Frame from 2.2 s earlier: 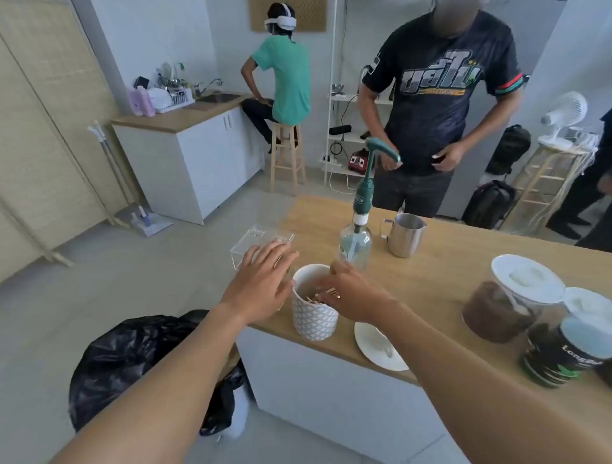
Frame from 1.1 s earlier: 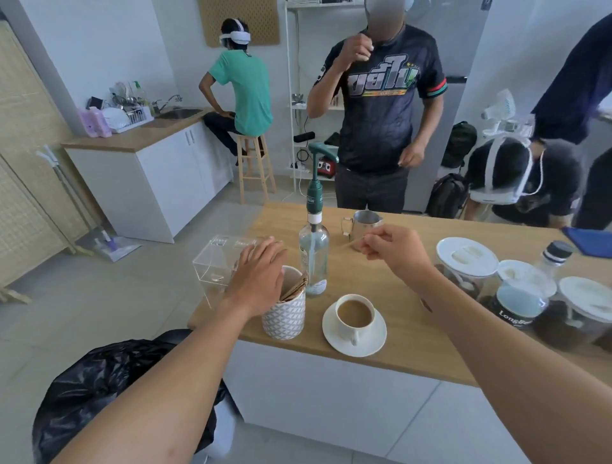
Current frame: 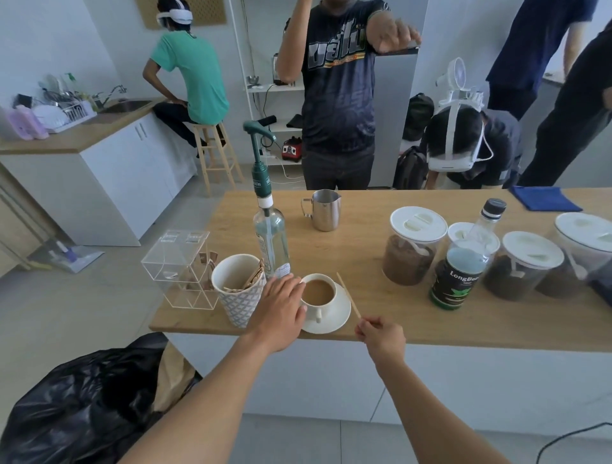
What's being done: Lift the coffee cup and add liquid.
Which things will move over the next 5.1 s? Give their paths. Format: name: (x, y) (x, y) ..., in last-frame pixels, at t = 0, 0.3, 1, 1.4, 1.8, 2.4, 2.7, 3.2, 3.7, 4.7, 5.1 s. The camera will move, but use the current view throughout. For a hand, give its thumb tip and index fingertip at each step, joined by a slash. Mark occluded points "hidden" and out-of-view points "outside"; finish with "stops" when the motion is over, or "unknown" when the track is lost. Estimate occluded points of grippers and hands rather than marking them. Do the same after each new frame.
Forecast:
wooden stirrer: (349, 297) (342, 304) (338, 305) stops
white coffee cup: (318, 297) (318, 297) (318, 297) (318, 297) (318, 297) (318, 297) (318, 297) (317, 297) (317, 296) (326, 270) (324, 225)
left hand: (304, 301)/(305, 279) (303, 312)/(302, 290) (289, 330)/(289, 309) (288, 331)/(289, 313) (286, 330)/(293, 306) (289, 336)/(291, 313) (291, 325)/(291, 306) (306, 317)/(295, 286) (316, 314)/(307, 284) (323, 290)/(318, 262) (324, 242)/(317, 219)
right hand: (366, 323)/(362, 322) (357, 333)/(356, 331) (348, 337)/(350, 334) (345, 335)/(348, 333) (342, 337)/(343, 335) (364, 330)/(361, 333) (371, 318)/(366, 316) (331, 317)/(338, 286) (320, 314)/(324, 281) (325, 290)/(330, 261) (322, 246)/(332, 218)

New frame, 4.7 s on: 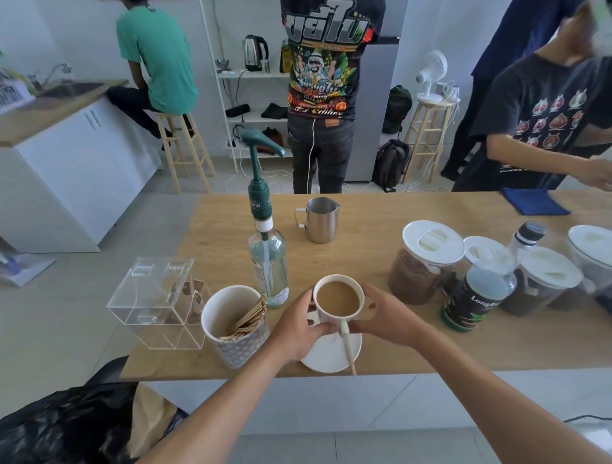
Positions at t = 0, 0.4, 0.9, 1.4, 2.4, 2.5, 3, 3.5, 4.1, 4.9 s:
white coffee cup: (338, 301) (344, 256) (318, 214) (303, 208) (300, 197) (299, 198) (298, 194) (295, 189) (292, 189) (299, 192)
left hand: (338, 327)/(328, 292) (349, 283)/(333, 250) (319, 241)/(307, 204) (301, 235)/(291, 198) (279, 121)/(280, 136) (276, 121)/(273, 144) (268, 119)/(263, 146) (267, 120)/(260, 149) (266, 124)/(261, 152) (263, 119)/(264, 147)
right hand: (342, 329)/(343, 291) (343, 285)/(350, 246) (316, 244)/(318, 199) (298, 240)/(298, 189) (295, 227)/(297, 180) (294, 226)/(296, 181) (294, 221)/(298, 178) (289, 215)/(295, 171) (288, 217)/(290, 170) (294, 220)/(298, 174)

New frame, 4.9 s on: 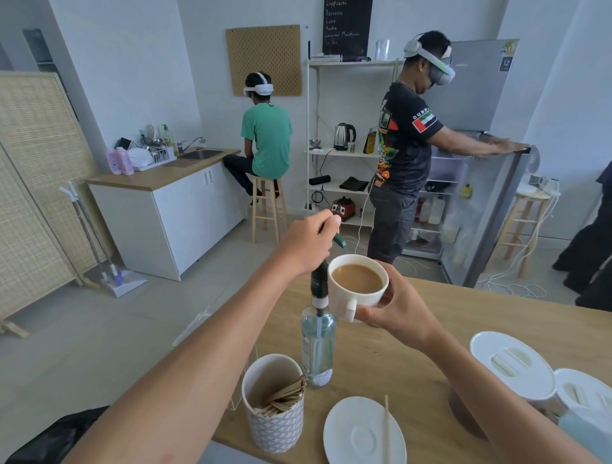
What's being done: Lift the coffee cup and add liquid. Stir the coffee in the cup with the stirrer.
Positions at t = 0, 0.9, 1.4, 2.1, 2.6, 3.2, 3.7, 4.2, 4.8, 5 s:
white coffee cup: (357, 285) (367, 310) (383, 339) (396, 380) (384, 415) (364, 430) stops
left hand: (336, 215)/(333, 236) (338, 337)/(332, 287) (374, 369)/(377, 314) (396, 416)/(394, 356) (380, 448)/(377, 397) (368, 459)/(364, 408) (366, 458)/(363, 409) (365, 463)/(356, 405) (334, 424)/(334, 399) (335, 425)/(335, 402)
right hand: (347, 313)/(359, 265) (357, 343)/(370, 288) (371, 373)/(385, 313) (399, 416)/(401, 356) (383, 451)/(388, 396) outside/(370, 410) outside/(370, 413) outside/(373, 409) (417, 451)/(415, 438) (407, 427)/(403, 427)

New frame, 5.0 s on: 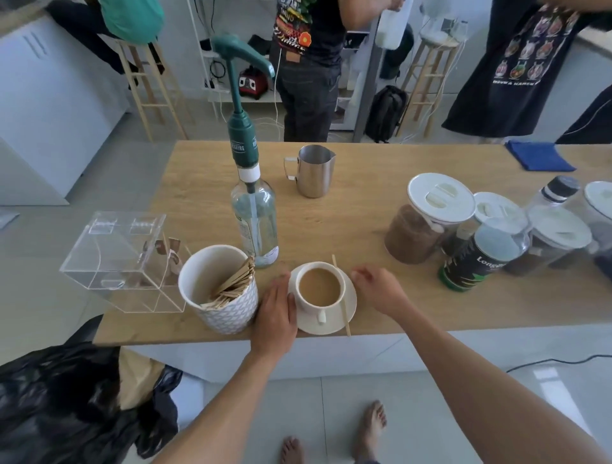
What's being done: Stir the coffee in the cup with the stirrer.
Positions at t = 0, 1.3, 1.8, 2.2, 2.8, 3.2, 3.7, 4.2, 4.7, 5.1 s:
wooden stirrer: (341, 296) (351, 258) (339, 266) (330, 275) (327, 272) (335, 279) (334, 265) (339, 280) (339, 267) (336, 266)
right hand: (355, 274)/(351, 276) (374, 228)/(366, 235) (350, 248)/(341, 253) (347, 256)/(340, 264) (347, 253)/(338, 260) (353, 260)/(344, 268) (355, 251)/(344, 256) (353, 261)/(345, 267) (356, 257)/(345, 256) (351, 257)/(340, 258)

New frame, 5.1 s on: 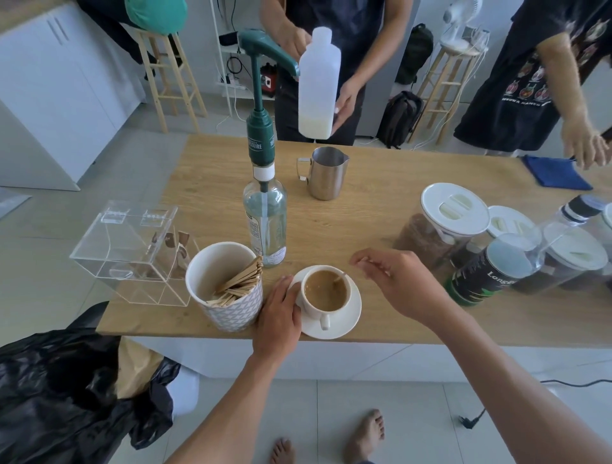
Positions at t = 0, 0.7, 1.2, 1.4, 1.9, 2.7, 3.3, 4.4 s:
right hand: (361, 263)/(351, 263) (364, 256)/(354, 257) (352, 266)/(341, 271) (363, 256)/(354, 261) (358, 263)/(348, 269) (362, 257)/(353, 259) (369, 259)/(357, 267) (366, 263)/(356, 263)

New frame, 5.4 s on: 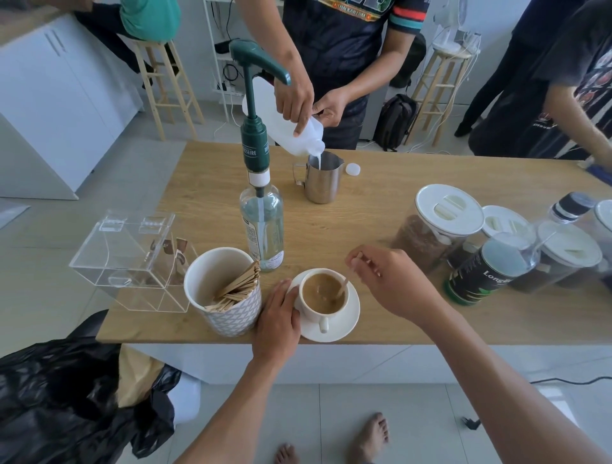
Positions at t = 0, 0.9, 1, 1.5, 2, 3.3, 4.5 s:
wooden stirrer: (346, 281) (340, 278) (331, 273) (339, 277) (337, 275) (335, 284) (337, 282)

